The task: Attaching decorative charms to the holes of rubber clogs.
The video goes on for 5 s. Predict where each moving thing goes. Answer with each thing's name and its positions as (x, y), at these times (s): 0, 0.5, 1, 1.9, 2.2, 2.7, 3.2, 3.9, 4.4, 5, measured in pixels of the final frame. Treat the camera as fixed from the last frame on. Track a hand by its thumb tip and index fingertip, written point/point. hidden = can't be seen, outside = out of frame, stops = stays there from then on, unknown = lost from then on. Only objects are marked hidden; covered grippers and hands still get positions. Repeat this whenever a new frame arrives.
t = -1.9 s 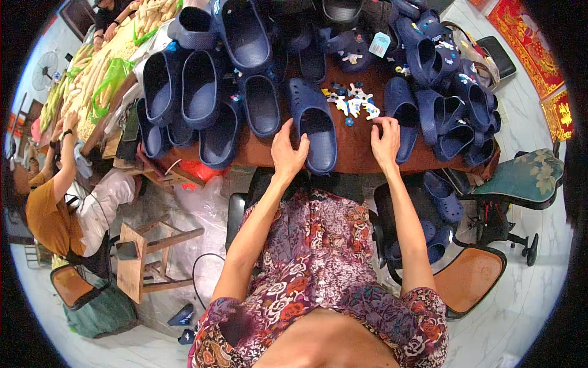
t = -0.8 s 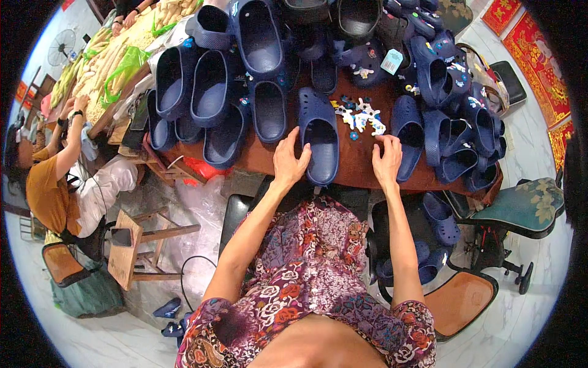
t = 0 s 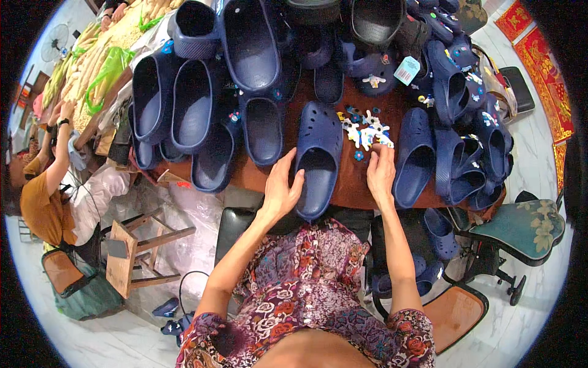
navy rubber clog: (318, 158) (317, 153) (314, 155) (310, 177) (310, 179) (308, 177) (310, 176) (310, 177) (310, 176) (311, 171)
white cartoon dog charm with blue hat: hidden (361, 141) (356, 139) (346, 146) (332, 151) (330, 150) (330, 149) (327, 150) (329, 147) (327, 144)
left hand: (300, 171)/(292, 148) (326, 171)/(325, 155) (308, 132)/(318, 123) (334, 165)/(334, 153) (333, 163)/(333, 153) (325, 157)/(331, 151) (327, 157)/(330, 151) (326, 160)/(330, 155) (313, 157)/(323, 150) (305, 186)/(316, 166)
right hand: (375, 154)/(375, 146) (367, 150)/(373, 141) (352, 142)/(356, 135) (344, 147)/(346, 139) (338, 152)/(340, 146) (332, 149)/(337, 140) (333, 149)/(338, 143) (330, 150)/(337, 137) (332, 148)/(337, 135) (334, 146)/(338, 136)

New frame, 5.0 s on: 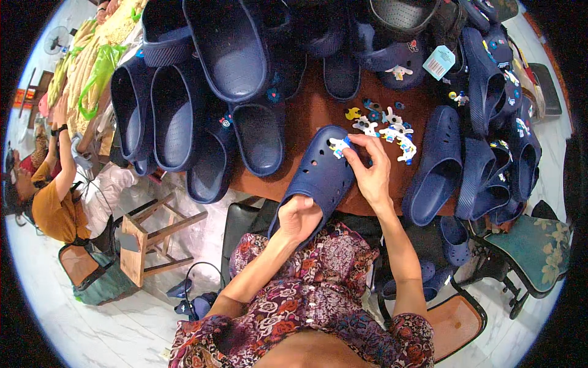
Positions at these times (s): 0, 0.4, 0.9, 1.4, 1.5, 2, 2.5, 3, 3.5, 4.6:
round yellow charm: hidden (349, 116) (350, 114) (361, 137) (354, 152) (344, 157) (343, 159) (345, 159) (344, 161) (342, 154)
left hand: (309, 201)/(324, 174) (316, 191)/(322, 171) (316, 182)/(321, 168) (314, 182)/(322, 168) (316, 182)/(324, 169) (317, 184)/(325, 165) (317, 184)/(327, 166) (317, 184)/(328, 163) (317, 193)/(327, 166) (316, 198)/(326, 168)
right hand: (346, 152)/(352, 139) (369, 140)/(367, 129) (355, 121)/(357, 110) (360, 143)/(365, 137) (356, 157)/(360, 151) (346, 166)/(350, 158) (345, 165)/(348, 156) (347, 162)/(350, 153) (343, 164)/(348, 136) (345, 157)/(350, 151)

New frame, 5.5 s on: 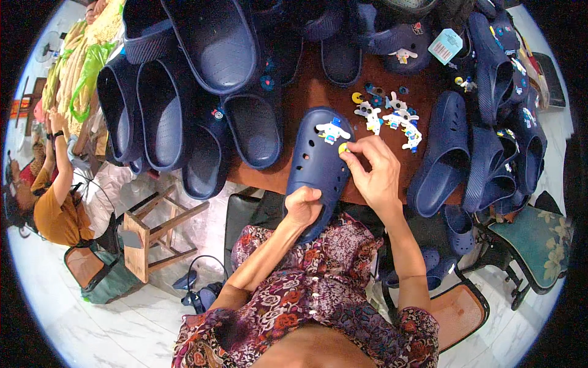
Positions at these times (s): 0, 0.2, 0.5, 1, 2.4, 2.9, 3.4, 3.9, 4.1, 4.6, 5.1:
white cartoon dog charm with blue hat: (332, 131) (337, 133) (340, 139) (338, 141) (339, 135) (331, 128) (333, 128) (336, 131) (337, 134) stops
round yellow charm: (343, 149) (347, 153) (346, 160) (343, 162) (347, 157) (343, 147) (344, 147) (346, 150) (347, 154) stops
blue flower charm: hidden hidden hidden (379, 150) (379, 150) (380, 154) (347, 167) (345, 171) stops
left hand: (317, 194)/(327, 156) (314, 191)/(324, 155) (313, 193)/(323, 156) (311, 185)/(322, 159) (304, 164)/(319, 154) (317, 167)/(321, 155) (329, 177)/(327, 164) (330, 180)/(324, 165) (330, 183)/(325, 169) (337, 190)/(330, 174) (335, 189)/(326, 169)
right hand: (345, 154)/(353, 149) (351, 156)/(356, 149) (346, 156)/(357, 130) (341, 159)/(353, 131) (393, 155)/(393, 143) (379, 157)/(383, 148) (346, 174)/(352, 167) (345, 172)/(350, 160) (345, 175)/(355, 159) (342, 178)/(357, 149) (363, 173)/(365, 156)

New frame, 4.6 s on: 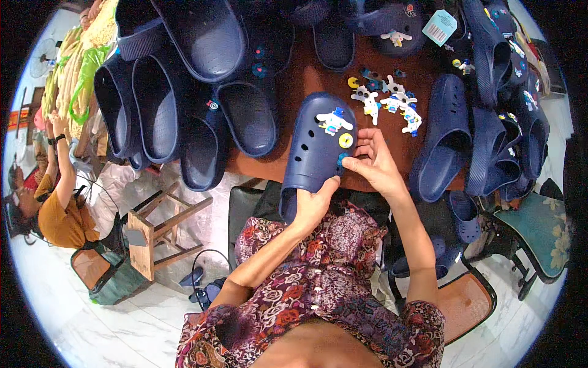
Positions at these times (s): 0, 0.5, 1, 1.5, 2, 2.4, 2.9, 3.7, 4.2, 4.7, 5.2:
left hand: (337, 177)/(330, 161) (334, 175)/(325, 155) (334, 170)/(322, 149) (329, 169)/(317, 149) (327, 176)/(320, 151) (323, 178)/(319, 150) (311, 165)/(318, 146) (324, 169)/(322, 153) (331, 177)/(323, 160) (342, 176)/(331, 160) (336, 174)/(327, 163)
right hand: (341, 164)/(356, 135) (363, 158)/(364, 141) (364, 118)/(369, 92) (379, 122)/(378, 101) (379, 96)/(379, 78) (385, 102)/(382, 93) (378, 103)/(381, 93) (346, 172)/(348, 164) (345, 176)/(344, 168) stops

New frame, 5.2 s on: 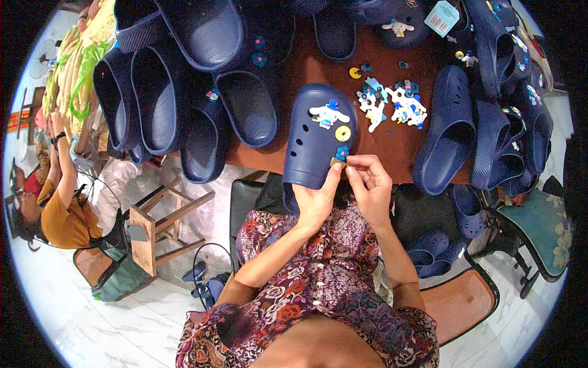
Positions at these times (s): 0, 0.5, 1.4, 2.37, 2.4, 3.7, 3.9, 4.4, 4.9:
left hand: (338, 165)/(328, 154) (339, 165)/(328, 155) (338, 165)/(325, 152) (330, 176)/(322, 158) (330, 175)/(323, 158) (337, 174)/(328, 161) (338, 173)/(328, 161) (334, 171)/(326, 160) (338, 177)/(327, 162)
right hand: (348, 170)/(348, 159) (344, 167)/(348, 160) (416, 109)/(413, 99) (409, 92)/(415, 86) (410, 92)/(416, 86) (344, 171)/(344, 166) stops

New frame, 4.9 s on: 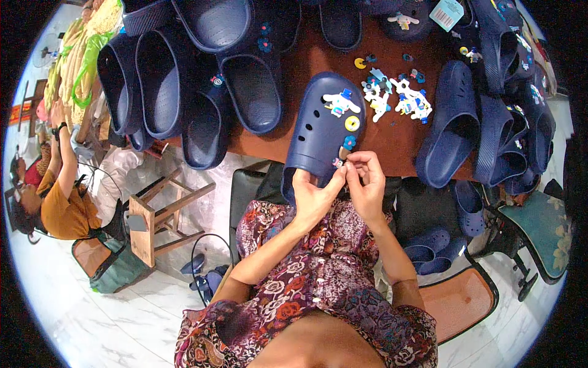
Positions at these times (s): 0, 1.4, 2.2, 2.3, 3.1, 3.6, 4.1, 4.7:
navy rubber clog: (322, 138) (321, 139) (323, 145) (323, 145) (317, 145) (316, 149) (316, 150) (314, 155)
white cartoon dog charm with blue hat: (342, 103) (339, 106) (340, 113) (341, 114) (348, 122) (348, 122) (353, 125) hidden
round yellow charm: (352, 123) (350, 126) (349, 134) (350, 136) (352, 142) (352, 143) (355, 146) (364, 158)
blue flower charm: (349, 143) (349, 145) (344, 152) (344, 155) (345, 158) (344, 160) (346, 162) (353, 170)
small brown charm: (345, 153) (344, 156) (338, 162) (337, 165) (338, 168) (338, 169) (338, 170) hidden
small pink and white charm: (338, 163) (338, 167) (331, 172) (330, 174) (330, 176) (330, 177) (330, 178) hidden
yellow crescent charm: (360, 63) (360, 63) (360, 63) (360, 63) (360, 63) (359, 63) (368, 71) (345, 138)
left hand: (342, 167)/(331, 151) (330, 169)/(324, 153) (291, 142)/(312, 131) (293, 143)/(313, 131) (301, 144)/(317, 137) (302, 148)/(318, 134) (306, 146)/(319, 137) (329, 156)/(335, 143)
right hand: (346, 165)/(349, 158) (347, 157)/(353, 155) (366, 150)/(370, 145) (384, 131)/(386, 126) (382, 68)/(377, 58) (359, 70)/(362, 58) (372, 75)/(371, 67) (352, 141)/(352, 131)

